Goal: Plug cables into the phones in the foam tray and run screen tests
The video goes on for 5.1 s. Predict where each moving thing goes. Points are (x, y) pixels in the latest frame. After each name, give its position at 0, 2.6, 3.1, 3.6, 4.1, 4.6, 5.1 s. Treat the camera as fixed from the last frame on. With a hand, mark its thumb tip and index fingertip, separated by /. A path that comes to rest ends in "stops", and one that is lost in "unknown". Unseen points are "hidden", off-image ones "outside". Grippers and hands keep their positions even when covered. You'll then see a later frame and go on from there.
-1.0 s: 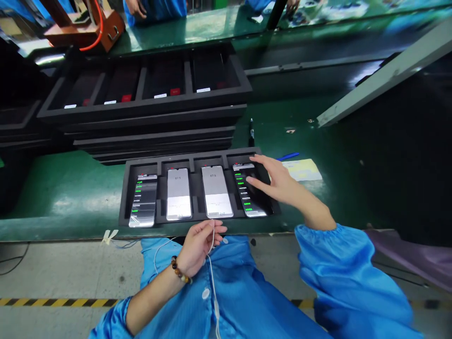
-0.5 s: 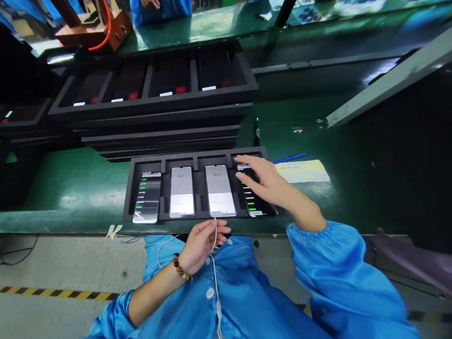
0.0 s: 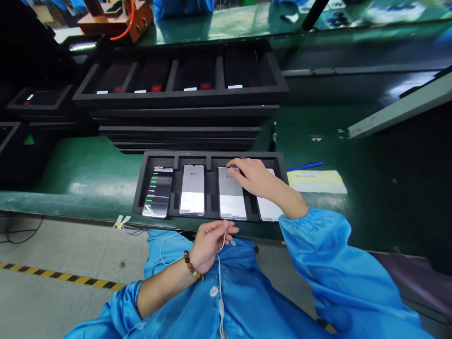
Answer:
white earphone cable: (219, 263) (214, 244) stops
right hand: (229, 170)/(225, 169) (325, 198)/(295, 184) (322, 198)/(296, 185) (318, 197)/(293, 185) (252, 209)/(242, 193) (255, 210)/(245, 196) (251, 219)/(240, 202)

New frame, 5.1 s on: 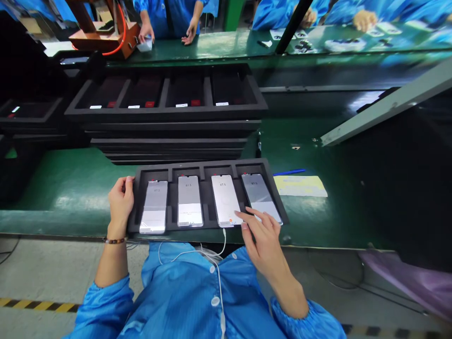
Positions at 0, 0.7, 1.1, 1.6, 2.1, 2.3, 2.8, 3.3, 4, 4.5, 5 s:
white earphone cable: (210, 259) (216, 268) (220, 284) (242, 280) (244, 284) (240, 285) (243, 282) (235, 271) (227, 253) stops
left hand: (128, 180)/(133, 181) (229, 233)/(234, 237) (237, 230)/(228, 247) (273, 234)/(268, 243) (275, 232)/(270, 243) (276, 234)/(272, 242) (280, 229)/(277, 235) (282, 235)/(277, 243) (108, 150)/(101, 140) (130, 181)/(134, 177) (131, 180)/(134, 176)
right hand: (243, 227)/(232, 210) (255, 229)/(241, 218) (269, 175)/(255, 170) (267, 169)/(251, 169) (268, 169)/(251, 170) (268, 169)/(251, 170) (267, 170)/(255, 176) (265, 172)/(253, 177) (267, 171)/(254, 174) (266, 198)/(269, 183) (277, 206)/(278, 192)

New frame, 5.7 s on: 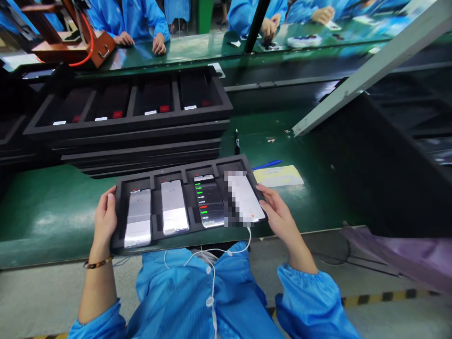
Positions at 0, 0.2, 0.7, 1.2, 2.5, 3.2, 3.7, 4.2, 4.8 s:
white earphone cable: (214, 254) (214, 254) (214, 254) (214, 254) (200, 270) (203, 268) (189, 255) stops
left hand: (111, 193)/(116, 188) (111, 194)/(116, 188) (111, 194)/(116, 188) (118, 213)/(126, 207) (171, 240)/(184, 240) (169, 238)/(185, 243) (97, 218)/(108, 212) (111, 203)/(114, 197) (113, 204)/(116, 199)
right hand: (259, 200)/(255, 189) (259, 200)/(256, 188) (258, 200)/(256, 189) (260, 206)/(258, 191) (166, 193)/(162, 186) (165, 191)/(167, 189) (188, 219)/(174, 209) (184, 223)/(171, 210) (181, 230)/(173, 213)

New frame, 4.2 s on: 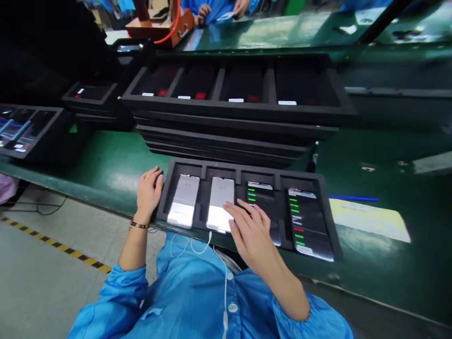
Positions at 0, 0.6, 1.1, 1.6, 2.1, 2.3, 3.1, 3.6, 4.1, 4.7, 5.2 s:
left hand: (162, 176)/(164, 172) (163, 178)/(165, 174) (163, 178)/(165, 173) (163, 178)/(165, 173) (163, 178)/(165, 173) (163, 178)/(164, 173) (163, 176)/(164, 172) (163, 176)/(164, 172) (201, 181)/(205, 177) (173, 159)/(179, 162) (173, 159)/(179, 162)
right hand: (232, 223)/(221, 205) (226, 228)/(221, 208) (225, 229)/(221, 208) (224, 230)/(220, 208) (224, 230)/(221, 208) (223, 229)/(220, 209) (237, 225)/(226, 209) (217, 234)/(214, 213) (223, 233)/(213, 218) (236, 228)/(226, 214) (240, 225)/(230, 210)

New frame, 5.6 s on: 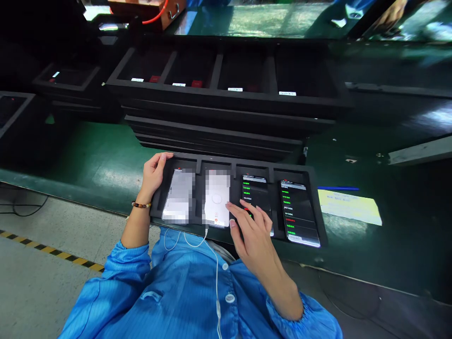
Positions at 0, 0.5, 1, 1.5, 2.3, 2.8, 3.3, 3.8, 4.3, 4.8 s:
white earphone cable: (210, 250) (210, 250) (210, 250) (216, 263) (183, 272) (183, 261) (182, 258) (181, 252) stops
left hand: (165, 154)/(172, 157) (165, 154)/(173, 157) (175, 211)/(185, 210) (210, 228)/(205, 245) (161, 224)/(175, 226) (161, 220)/(179, 230) (169, 224)/(177, 231) (153, 177)/(158, 182) (154, 174)/(156, 183) (154, 174)/(154, 184)
right hand: (233, 222)/(224, 208) (235, 225)/(223, 210) (243, 226)/(228, 213) (240, 217)/(231, 203) (180, 174)/(180, 170) (178, 173)/(182, 171) (183, 183)/(182, 174) (189, 213)/(178, 201) (183, 214)/(173, 202) (186, 210)/(180, 198)

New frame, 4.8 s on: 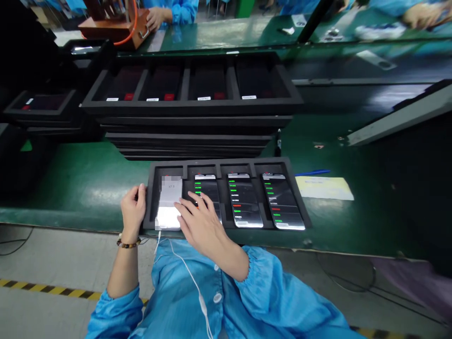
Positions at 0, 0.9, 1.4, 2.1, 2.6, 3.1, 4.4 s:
right hand: (177, 217)/(171, 206) (173, 221)/(171, 209) (173, 219)/(174, 205) (171, 225)/(170, 209) (179, 221)/(173, 207) (176, 224)/(168, 209) (166, 239)/(162, 220)

